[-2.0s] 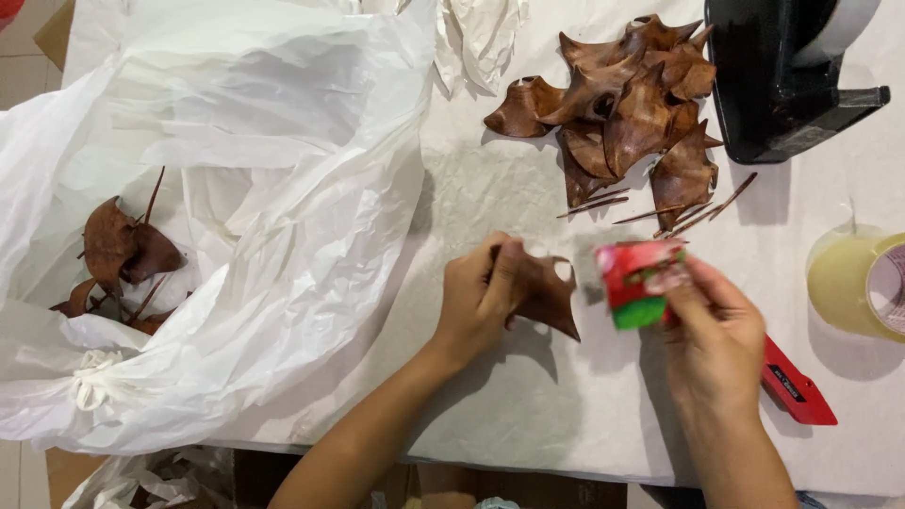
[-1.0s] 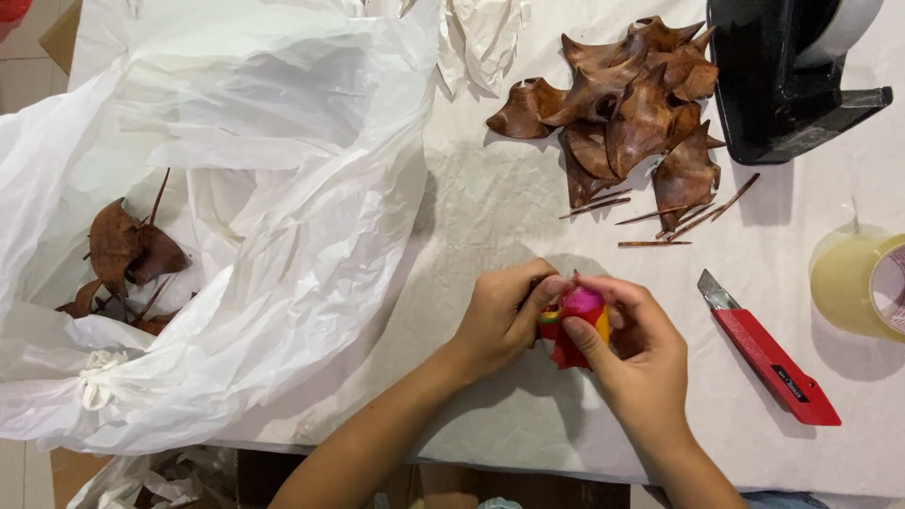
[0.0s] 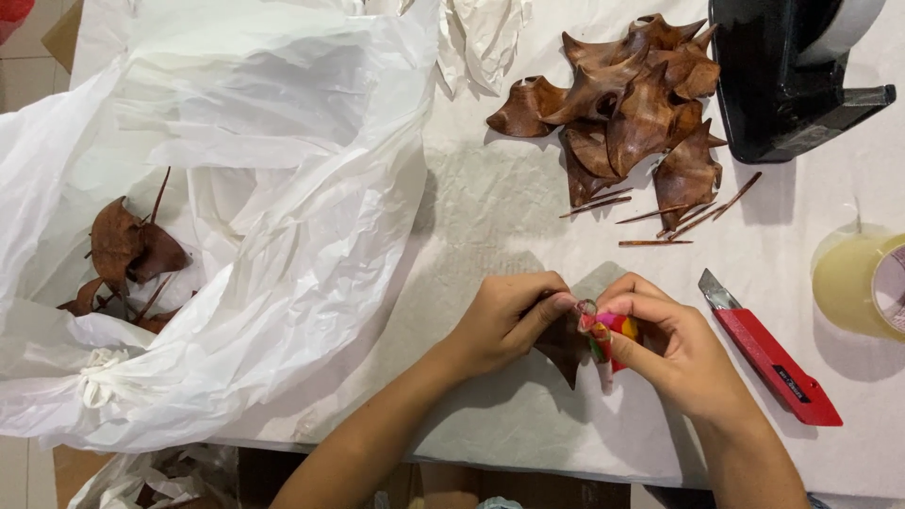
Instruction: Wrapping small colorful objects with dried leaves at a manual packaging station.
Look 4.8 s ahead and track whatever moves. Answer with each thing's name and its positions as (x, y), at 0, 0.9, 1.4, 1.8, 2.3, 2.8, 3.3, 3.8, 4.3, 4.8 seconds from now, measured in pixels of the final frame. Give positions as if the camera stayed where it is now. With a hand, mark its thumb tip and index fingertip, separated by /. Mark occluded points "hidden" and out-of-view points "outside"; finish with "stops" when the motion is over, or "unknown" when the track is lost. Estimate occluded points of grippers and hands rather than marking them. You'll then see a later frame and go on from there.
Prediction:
small multicolored cloth: (608, 336) (567, 261) (538, 295) (606, 320) (669, 280) (617, 277) (605, 310) (621, 311) (596, 279) (579, 273)
brown leaf-like ray-shaped piece: (563, 339) (546, 301) (529, 276) (563, 293) (579, 258) (569, 274) (577, 312) (582, 293) (566, 277) (568, 258)
left hand: (567, 299)/(568, 314) (528, 251)/(529, 288) (518, 237)/(521, 281) (527, 251)/(562, 267) (534, 246)/(544, 300) (550, 261)/(541, 315) (572, 296)/(555, 337) (562, 284)/(596, 283) (555, 268)/(576, 230) (548, 263)/(565, 242)
right hand: (595, 334)/(584, 330) (574, 318)/(579, 274) (552, 338)/(534, 320) (595, 325)/(616, 310) (677, 282)/(703, 255) (587, 313)/(581, 277) (599, 305)/(605, 282) (621, 307)/(624, 287) (622, 312)/(612, 257) (550, 338)/(596, 254)

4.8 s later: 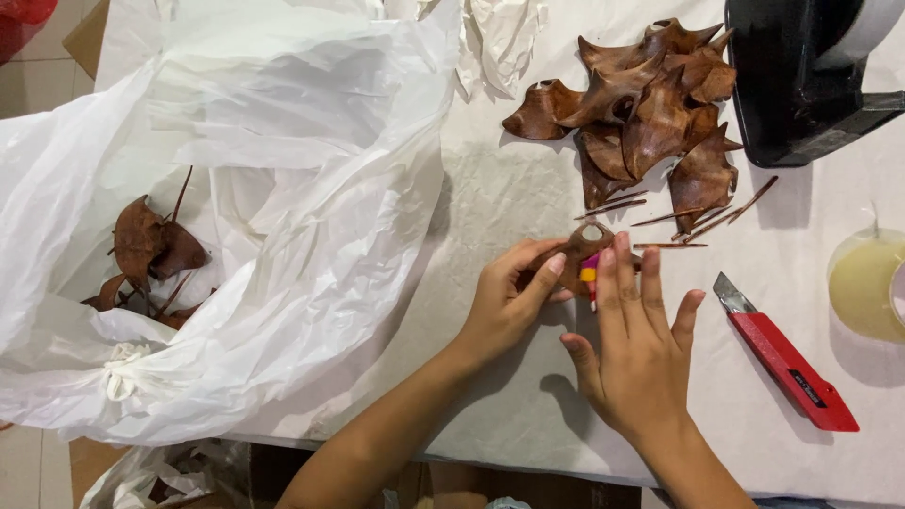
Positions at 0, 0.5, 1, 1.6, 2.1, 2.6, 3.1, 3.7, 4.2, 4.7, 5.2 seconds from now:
small multicolored cloth: (591, 273) (598, 267) (620, 253) (594, 282) (594, 277) (609, 282) (625, 300) (597, 315) (639, 299) (635, 319) (620, 310)
brown leaf-like ray-shaped piece: (580, 257) (577, 261) (587, 270) (580, 265) (576, 270) (585, 269) (590, 280) (582, 263) (598, 286) (596, 291) (585, 285)
left hand: (560, 262)/(577, 242) (563, 266)/(577, 242) (570, 273)/(583, 250) (563, 266)/(576, 247) (564, 270)/(580, 250) (564, 266)/(579, 247) (566, 261)/(586, 247) (569, 271)/(563, 228) (585, 291)/(584, 246) (579, 293)/(584, 249) (576, 286)/(575, 248)
right hand: (562, 337)/(608, 254) (558, 330)/(620, 246) (572, 310)/(640, 230) (538, 341)/(610, 265) (551, 333)/(612, 249) (574, 311)/(628, 242) (622, 301)/(624, 277) (604, 307)/(607, 295) (635, 305)/(622, 289) (645, 322)/(629, 297) (637, 304)/(619, 295)

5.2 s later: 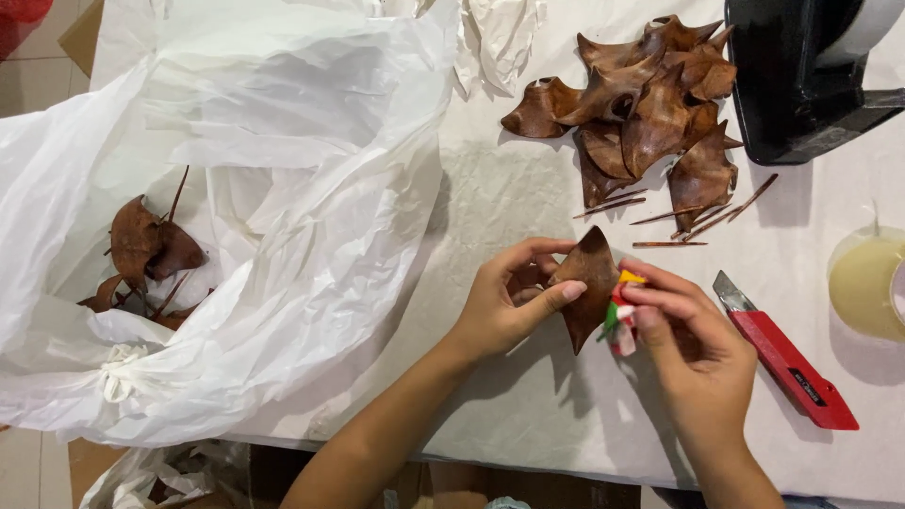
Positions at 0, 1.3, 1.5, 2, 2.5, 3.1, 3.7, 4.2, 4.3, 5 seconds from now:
small multicolored cloth: (622, 311) (589, 339) (588, 344) (620, 255) (627, 242) (627, 267) (594, 293) (594, 289) (604, 276) (688, 260)
brown leaf-like ray-shaped piece: (587, 286) (588, 301) (587, 303) (574, 283) (578, 295) (592, 299) (598, 284) (597, 286) (593, 304) (605, 300)
left hand: (577, 287)/(576, 248) (561, 276)/(573, 287) (565, 270)/(576, 295) (571, 276)/(580, 262) (575, 285)/(594, 268) (580, 290)/(598, 281) (574, 283)/(588, 272) (576, 286)/(597, 272) (583, 296)/(604, 282) (578, 291)/(594, 280)
right hand: (639, 305)/(621, 296) (580, 354)/(578, 329) (591, 350)/(582, 339) (582, 320)/(597, 269) (573, 342)/(587, 258) (621, 295)/(626, 264) (600, 308)/(603, 290) (602, 306)/(590, 297) (610, 292)/(603, 283) (702, 257)/(707, 245)

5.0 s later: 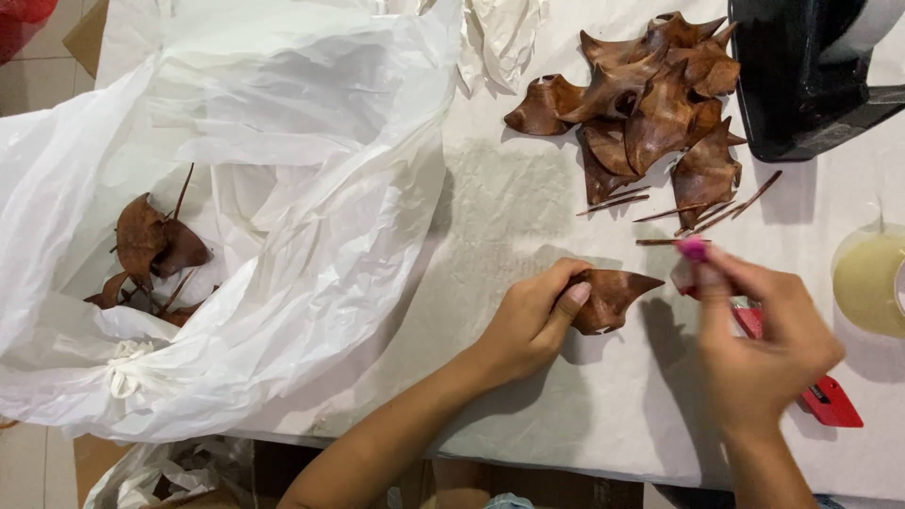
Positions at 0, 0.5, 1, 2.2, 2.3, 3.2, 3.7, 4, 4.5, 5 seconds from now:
small multicolored cloth: (692, 257) (639, 292) (610, 295) (655, 307) (676, 327) (623, 273) (677, 268) (642, 265) (638, 255) (638, 297)
brown leaf-like ray-shaped piece: (608, 297) (615, 322) (621, 332) (617, 325) (616, 318) (598, 290) (610, 287) (607, 291) (620, 295) (633, 312)
left hand: (581, 289)/(596, 277) (592, 308)/(602, 290) (601, 321)/(607, 256) (599, 313)/(617, 279) (596, 309)/(611, 284) (583, 285)/(598, 267) (583, 286)/(592, 270) (582, 287)/(597, 267) (585, 289)/(599, 277) (590, 298)/(610, 248)
right hand: (705, 254)/(710, 243) (685, 329)/(643, 283) (625, 336)/(606, 289) (621, 326)/(627, 306) (622, 316)/(637, 323) (635, 298)/(621, 274) (678, 279)/(681, 271) (656, 284)/(643, 262) (629, 317)/(628, 262) (635, 308)/(644, 299)

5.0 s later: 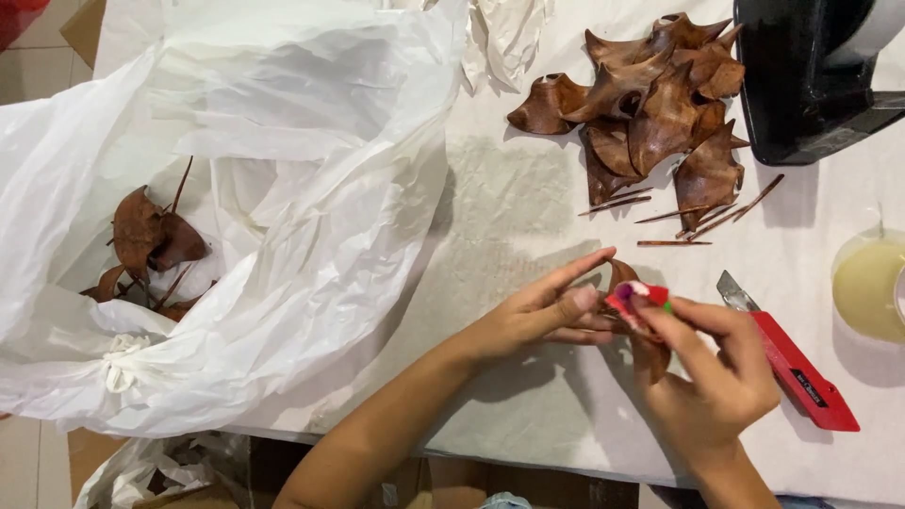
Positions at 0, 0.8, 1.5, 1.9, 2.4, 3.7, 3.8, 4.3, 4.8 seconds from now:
small multicolored cloth: (638, 300) (602, 280) (566, 300) (607, 365) (606, 368) (610, 362) stops
brown leaf-like ray-shaped piece: (632, 314) (590, 287) (563, 246) (539, 251) (613, 181) (537, 164) stops
left hand: (590, 300)/(610, 250) (579, 285)/(607, 246) (550, 254)/(561, 214) (547, 271)/(532, 212) (630, 210)/(662, 181) (159, 288)/(153, 285) (144, 272)/(133, 274) (185, 292)/(167, 280) (47, 277)/(54, 276)
right hand: (634, 310)/(644, 302) (624, 317)/(603, 279) (612, 344)/(551, 310) (633, 333)/(613, 366) (641, 347)/(624, 365) (641, 356)/(622, 361) stops

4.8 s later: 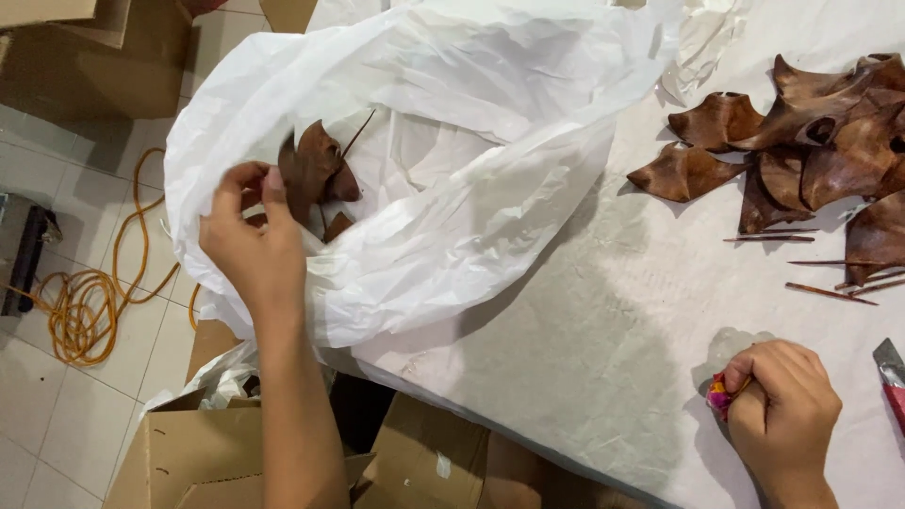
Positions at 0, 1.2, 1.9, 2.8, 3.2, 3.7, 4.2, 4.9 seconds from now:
small multicolored cloth: (718, 394) hidden hidden (717, 327) (726, 368) (723, 341) (729, 377) (719, 396)
brown leaf-like ray-shaped piece: (297, 181) (717, 356) (740, 359) (706, 357) (713, 374) (706, 373) (710, 377) (716, 382)
thin brown stem: hidden (648, 349) (579, 288) (572, 278) stops
left hand: (270, 171)/(271, 173) (647, 348)/(646, 350) (586, 292)/(582, 292) (689, 381)/(694, 360) (665, 370)/(683, 360) (665, 368)/(680, 366) (663, 369)/(676, 367) (671, 368)/(669, 371)
right hand: (761, 396)/(735, 395) (729, 365)/(736, 353) (760, 363)/(752, 364) (743, 339)/(735, 316) (751, 393)/(735, 364) (730, 357)/(730, 334) (754, 392)/(744, 362) (736, 420)/(730, 383)

